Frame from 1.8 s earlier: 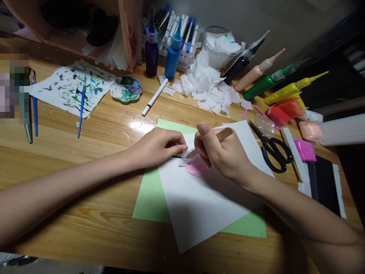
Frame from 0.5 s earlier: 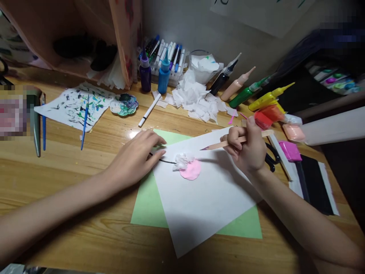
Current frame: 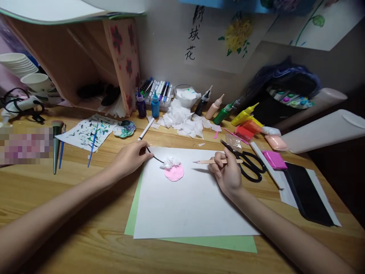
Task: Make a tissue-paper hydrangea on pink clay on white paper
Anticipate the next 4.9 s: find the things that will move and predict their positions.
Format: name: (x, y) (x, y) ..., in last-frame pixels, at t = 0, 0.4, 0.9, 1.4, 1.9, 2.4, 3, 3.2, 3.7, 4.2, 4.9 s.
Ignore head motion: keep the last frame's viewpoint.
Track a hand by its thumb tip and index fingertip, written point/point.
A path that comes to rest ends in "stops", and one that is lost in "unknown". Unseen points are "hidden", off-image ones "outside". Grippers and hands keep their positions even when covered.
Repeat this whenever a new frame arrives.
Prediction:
pointed wooden craft stick: (217, 161) (197, 161) (181, 158) (176, 145) (194, 148) (214, 156) (214, 156) (214, 156) (215, 157) (215, 163) (204, 162)
small white tissue square: hidden hidden hidden hidden hidden hidden (175, 151) (177, 166) (183, 162) (186, 162) hidden
left hand: (154, 154)/(148, 156) (158, 148)/(152, 152) (157, 149)/(153, 153) (158, 149)/(152, 153) (157, 149)/(151, 154) (158, 129)/(155, 128) (175, 147)/(173, 145) (180, 160)/(178, 161) (181, 163)/(176, 163) (182, 157)/(176, 161) (159, 150)/(157, 153)
right hand: (233, 145)/(222, 167) (193, 152)/(197, 173) (173, 150)/(185, 167) (166, 131)/(178, 153) (189, 134)/(193, 158) (220, 140)/(216, 160) (223, 140)/(216, 162) (224, 140)/(215, 162) (224, 142)/(216, 163) (219, 152)/(211, 171) (200, 157)/(198, 170)

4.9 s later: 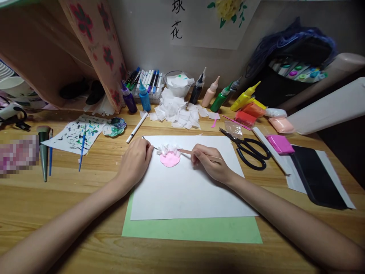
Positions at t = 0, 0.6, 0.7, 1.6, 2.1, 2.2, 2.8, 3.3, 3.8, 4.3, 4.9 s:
pointed wooden craft stick: (200, 155) (189, 132) (189, 130) (195, 139) (196, 137) (193, 134) (198, 116) (205, 122) (196, 143) (196, 134) (197, 132)
small white tissue square: hidden hidden hidden hidden hidden hidden hidden (190, 123) (178, 144) (185, 146) (186, 145)
left hand: (152, 147)/(150, 150) (153, 148)/(151, 151) (153, 148)/(151, 151) (154, 149)/(152, 150) (154, 149)/(151, 150) (154, 149)/(152, 150) (152, 147)/(150, 136) (151, 153)/(155, 144) (159, 153)/(159, 147) (169, 155)/(172, 144) (173, 151)/(172, 150)
right hand: (195, 150)/(195, 164) (181, 121)/(191, 142) (183, 119)/(192, 141) (189, 131)/(195, 150) (190, 126)/(196, 148) (187, 123)/(193, 146) (189, 119)/(192, 118) (198, 122)/(197, 123) (184, 148)/(190, 148) (191, 147)/(196, 146) (192, 142)/(197, 143)

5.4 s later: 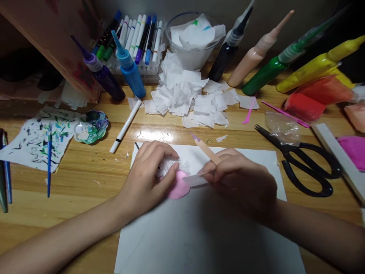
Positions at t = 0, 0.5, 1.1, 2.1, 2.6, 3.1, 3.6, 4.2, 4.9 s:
pointed wooden craft stick: (213, 157) (216, 182) (232, 187) (216, 185) (247, 205) (225, 230) (226, 222) (197, 184) (228, 212)
small white tissue square: (195, 178) (187, 180) (193, 186) (189, 194) (190, 185) (186, 177) hidden hidden hidden
left hand: (175, 165)/(177, 161) (176, 180)/(174, 180) (182, 180)/(177, 175) (191, 203)/(182, 186) (180, 185)/(176, 182) (175, 176)/(174, 171) (156, 157)/(163, 155) stops
right hand: (207, 176)/(216, 184) (201, 185)/(204, 190) (223, 184)/(215, 194) (201, 190)/(205, 196) (244, 215)/(225, 211) (222, 247)/(217, 233) (222, 222)/(217, 227) (176, 156)/(199, 191) (222, 198)/(222, 220)

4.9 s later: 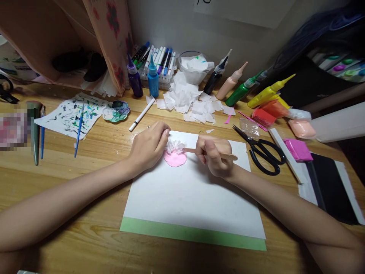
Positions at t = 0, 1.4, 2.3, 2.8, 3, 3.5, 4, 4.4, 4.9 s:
pointed wooden craft stick: (210, 154) (212, 119) (213, 148) (210, 175) (208, 173) (210, 174) (204, 167) (194, 142) (201, 154)
small white tissue square: hidden (199, 117) (186, 165) (179, 154) (179, 152) (180, 150) hidden hidden hidden
left hand: (168, 131)/(169, 133) (167, 131)/(169, 136) (180, 162)/(178, 163) (174, 150)/(170, 152) (174, 151)/(172, 151) (173, 151)/(172, 151) (163, 138)/(164, 137) (159, 137)/(164, 137) (158, 138)/(165, 137)
right hand: (207, 141)/(207, 165) (204, 119)/(206, 119) (206, 151)/(207, 157) (208, 175)/(206, 182) (207, 174)/(204, 182) (211, 177)/(205, 182) (198, 165)/(196, 173) (186, 126)/(192, 153) (189, 143)/(195, 163)

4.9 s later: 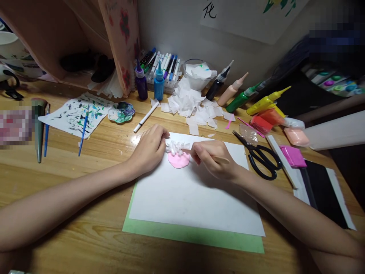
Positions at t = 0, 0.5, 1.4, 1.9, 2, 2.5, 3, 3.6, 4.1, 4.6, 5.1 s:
pointed wooden craft stick: (205, 156) (206, 158) (211, 130) (220, 147) (220, 153) (202, 128) (210, 150) (211, 167) (208, 160) (209, 147) (208, 155)
small white tissue square: hidden hidden hidden hidden hidden (193, 126) (188, 154) (184, 146) hidden hidden hidden
left hand: (162, 139)/(169, 139) (161, 139)/(168, 139) (161, 137)/(168, 139) (168, 139)/(172, 136) (174, 147)/(178, 139) (178, 149)/(181, 145) (182, 155)/(181, 154) (176, 145)/(176, 140) (167, 138)/(171, 135) stops
right hand: (195, 145)/(199, 165) (198, 148)/(200, 167) (201, 136)/(203, 136) (204, 150)/(211, 148) (204, 155)/(214, 154) (198, 131)/(199, 132) (198, 156)/(205, 154) (211, 165)/(203, 175) (204, 149)/(203, 168) (205, 131)/(204, 156) (205, 143)/(204, 164)

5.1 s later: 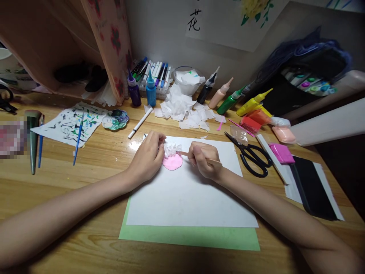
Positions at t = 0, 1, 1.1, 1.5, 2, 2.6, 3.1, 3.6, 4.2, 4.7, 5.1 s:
pointed wooden craft stick: (199, 158) (196, 125) (207, 132) (208, 153) (215, 148) (216, 163) (212, 159) (208, 156) (211, 149) (201, 138) (228, 132)
small white tissue square: hidden (188, 123) (192, 131) (192, 161) (195, 160) (186, 151) hidden hidden hidden hidden hidden
left hand: (163, 144)/(166, 142) (157, 138)/(161, 138) (159, 140)/(163, 138) (189, 166)/(188, 160) (186, 158)/(185, 160) (183, 153)/(181, 153) (165, 138)/(166, 140) (160, 135)/(164, 140) stops
right hand: (195, 146)/(197, 166) (191, 130)/(190, 131) (196, 136)/(198, 135) (199, 162)/(204, 158) (208, 154)/(206, 153) (220, 155)/(211, 173) (214, 151)/(207, 169) (207, 145)/(203, 164) (208, 135)/(206, 158) (193, 123)/(200, 148) (218, 122)/(212, 134)

